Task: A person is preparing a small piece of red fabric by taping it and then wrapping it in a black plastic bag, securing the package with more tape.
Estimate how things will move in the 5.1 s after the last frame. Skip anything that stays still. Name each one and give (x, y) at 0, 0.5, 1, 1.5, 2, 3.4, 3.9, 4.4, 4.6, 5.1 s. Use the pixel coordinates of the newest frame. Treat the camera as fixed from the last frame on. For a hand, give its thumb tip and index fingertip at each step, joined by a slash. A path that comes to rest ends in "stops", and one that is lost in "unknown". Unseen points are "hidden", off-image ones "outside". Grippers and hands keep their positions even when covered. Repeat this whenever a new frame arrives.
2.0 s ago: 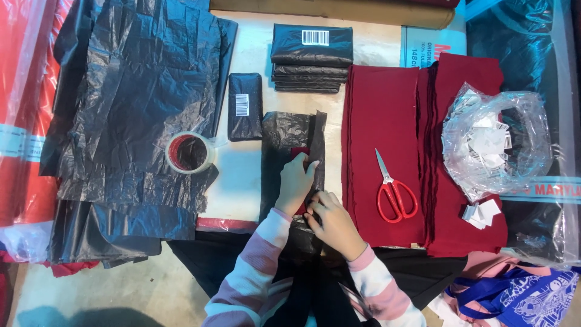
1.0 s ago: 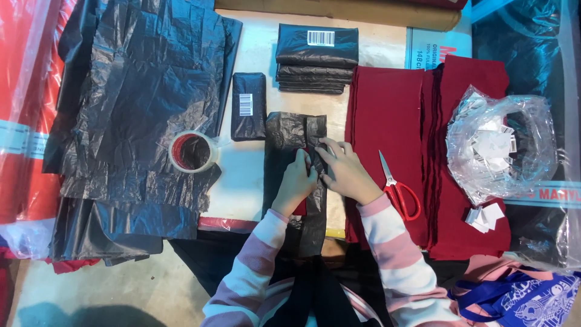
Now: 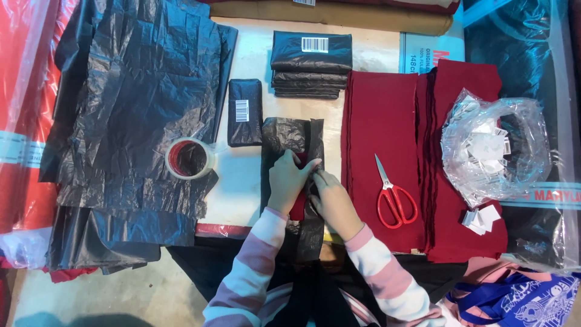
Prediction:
black plastic wrapping bag: (293, 187) (293, 186) (294, 186) (295, 187) (294, 187) (291, 188) (295, 189) (306, 187) stops
left hand: (318, 159)/(297, 163) (310, 156)/(294, 161) (306, 156)/(295, 161) (306, 156)/(295, 160) (303, 155)/(294, 160) (280, 221)/(272, 202) (283, 184)/(277, 177) (309, 195)/(303, 173) (307, 202)/(301, 180) (306, 201)/(301, 178)
right hand: (312, 196)/(312, 175) (304, 197)/(301, 186) (324, 127)/(317, 116) (329, 119)/(323, 111) (311, 193)/(308, 174) (305, 208)/(308, 187) (305, 209)/(301, 178) (308, 204)/(307, 179) (309, 205)/(307, 178) (306, 203)/(307, 173)

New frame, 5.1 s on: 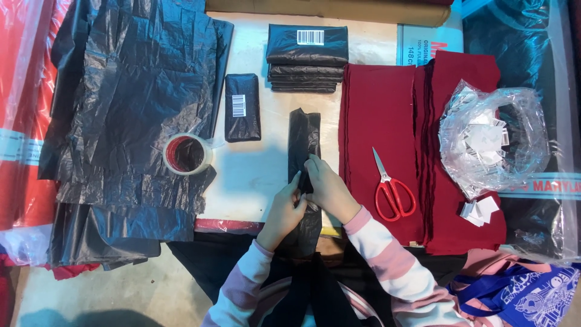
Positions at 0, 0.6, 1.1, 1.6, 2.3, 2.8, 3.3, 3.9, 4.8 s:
left hand: (304, 196)/(299, 173) (307, 201)/(303, 175) (303, 228)/(293, 201) (286, 246)/(282, 243) (312, 193)/(295, 182) (301, 179)/(291, 172) (297, 173)/(298, 173) (301, 184)/(303, 167) (304, 197)/(317, 160)
right hand: (305, 198)/(305, 168) (311, 184)/(308, 170) (302, 172)/(311, 175) (300, 170)/(308, 170) (300, 170)/(302, 168) (315, 164)/(310, 163) (307, 187)/(303, 179) (303, 191)/(303, 181) (306, 229)/(298, 225)

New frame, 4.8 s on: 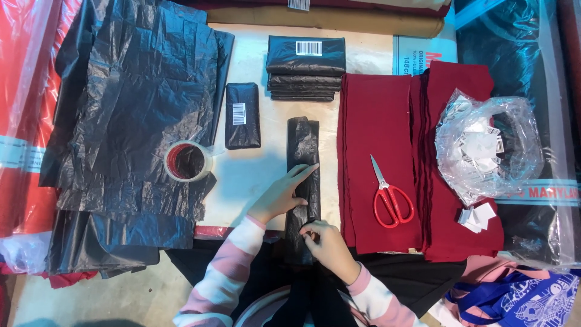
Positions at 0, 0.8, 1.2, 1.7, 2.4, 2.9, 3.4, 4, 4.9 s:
roll of clear tape: (187, 162) (187, 162) (187, 162) (186, 157) (365, 129) stops
short strip of clear tape: hidden hidden hidden hidden (394, 139) (394, 138) (391, 139) (334, 168) (312, 177)
left hand: (304, 203)/(317, 166) (310, 206)/(314, 168) (300, 204)/(305, 171) (299, 201)/(305, 172) (303, 201)/(310, 170) (307, 202)/(311, 171) (308, 204)/(311, 162) (315, 195)/(313, 156) (317, 198)/(310, 148)
right hand: (306, 235)/(298, 231) (308, 211)/(308, 206) (256, 186)/(252, 182) (220, 166)/(221, 166) (374, 161)/(362, 154) (401, 135)/(401, 134) (398, 135)/(397, 134) (342, 168)/(348, 149) (313, 178)/(320, 158)

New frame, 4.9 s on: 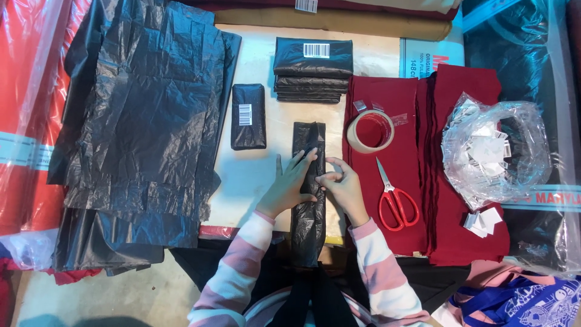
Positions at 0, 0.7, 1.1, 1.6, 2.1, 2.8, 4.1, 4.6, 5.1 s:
black plastic wrapping bag: (309, 193) (308, 194) (308, 193) (308, 193) (308, 193) (308, 193) (283, 183) (314, 201) (308, 203)
short strip of clear tape: (316, 179) (314, 178) (313, 177) (315, 180) (317, 176) (313, 175) (272, 179) (303, 198) (294, 199)
left hand: (321, 201)/(315, 151) (319, 202)/(308, 183) (317, 201)/(307, 183) (318, 201)/(307, 184) (317, 200)/(304, 186) (318, 200)/(308, 181) (267, 192)/(259, 180) (276, 200)/(276, 192) (253, 195)/(261, 192)
right hand: (317, 180)/(325, 160) (316, 180)/(323, 160) (317, 179)/(323, 164) (322, 180)/(329, 172) (327, 179)/(330, 173) (323, 175)/(329, 171) (348, 221)/(357, 199) (350, 197)/(343, 181) (351, 195)/(342, 184)

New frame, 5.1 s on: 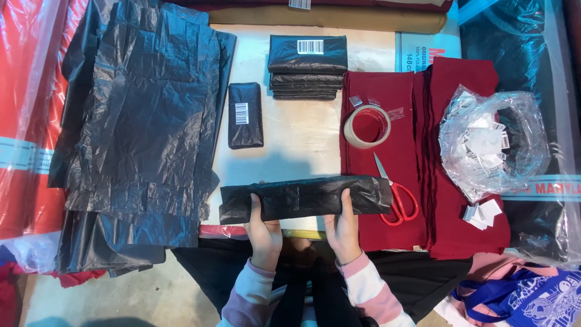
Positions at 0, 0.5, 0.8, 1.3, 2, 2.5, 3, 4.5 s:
black plastic wrapping bag: (306, 199) (305, 198) (310, 194) (305, 189) (311, 205) (310, 207) (311, 207) (316, 208)
left hand: (251, 193)/(259, 190) (232, 192)/(235, 193) (209, 195)/(219, 176) (288, 183)/(275, 175) (314, 187)/(302, 163) (319, 171)/(318, 159) (312, 167)/(312, 156) (313, 155)/(315, 135)
right hand: (350, 191)/(340, 180) (349, 193)/(341, 184) (355, 193)/(346, 184) (370, 196)/(363, 185) (322, 175)/(324, 158) (320, 157)/(327, 154) (322, 162)/(328, 162) (319, 159)/(323, 155)

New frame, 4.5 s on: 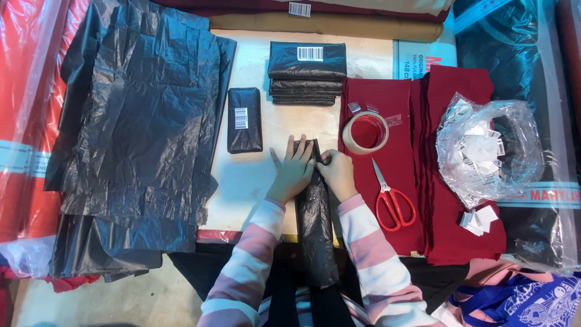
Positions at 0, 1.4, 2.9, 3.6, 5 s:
black plastic wrapping bag: (314, 213) (314, 214) (315, 213) (286, 198) (270, 207)
left hand: (311, 160)/(313, 140) (304, 157)/(307, 135) (300, 168)/(298, 151) (294, 183)/(305, 165) (314, 194)/(318, 179)
right hand: (317, 163)/(322, 160) (311, 167)/(308, 163) (310, 187)/(310, 167) (307, 194)/(312, 179) (316, 168)/(317, 163)

